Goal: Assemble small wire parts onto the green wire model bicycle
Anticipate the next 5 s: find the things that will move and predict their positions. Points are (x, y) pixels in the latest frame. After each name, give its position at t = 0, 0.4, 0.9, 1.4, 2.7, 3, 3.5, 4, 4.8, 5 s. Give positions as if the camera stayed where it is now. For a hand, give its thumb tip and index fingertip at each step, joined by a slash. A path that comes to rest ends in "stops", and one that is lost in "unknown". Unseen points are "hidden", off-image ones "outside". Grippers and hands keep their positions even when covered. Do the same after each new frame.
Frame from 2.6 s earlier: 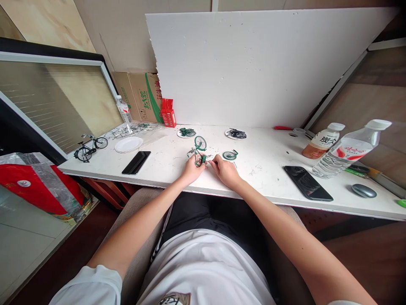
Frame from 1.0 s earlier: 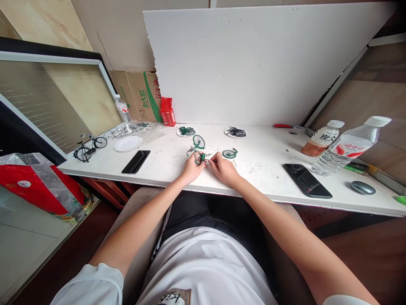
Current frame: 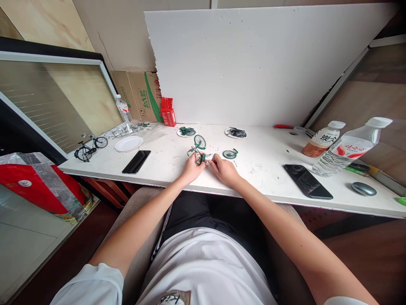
green wire model bicycle: (199, 150) (198, 150) (199, 150) (196, 148) (178, 141) (178, 144) (181, 145) (184, 146) (203, 154) (203, 154)
small black bicycle part: hidden hidden hidden hidden (218, 160) (218, 160) (218, 160) (221, 159) (210, 159) (210, 159)
left hand: (205, 163)/(204, 155) (206, 163)/(204, 155) (205, 164)/(204, 155) (207, 157)/(203, 154) (186, 147)/(184, 147) (187, 148)/(185, 148) (190, 150)/(188, 151) (192, 152)/(189, 152) (212, 163)/(209, 161) (212, 162)/(210, 163)
right hand: (210, 162)/(212, 164) (209, 162)/(211, 165) (209, 163)/(210, 166) (211, 160)/(211, 164) (223, 162)/(219, 150) (230, 155)/(223, 152) (226, 161)/(217, 160) (223, 157)/(222, 159) (212, 157)/(210, 158) (212, 158)/(210, 159)

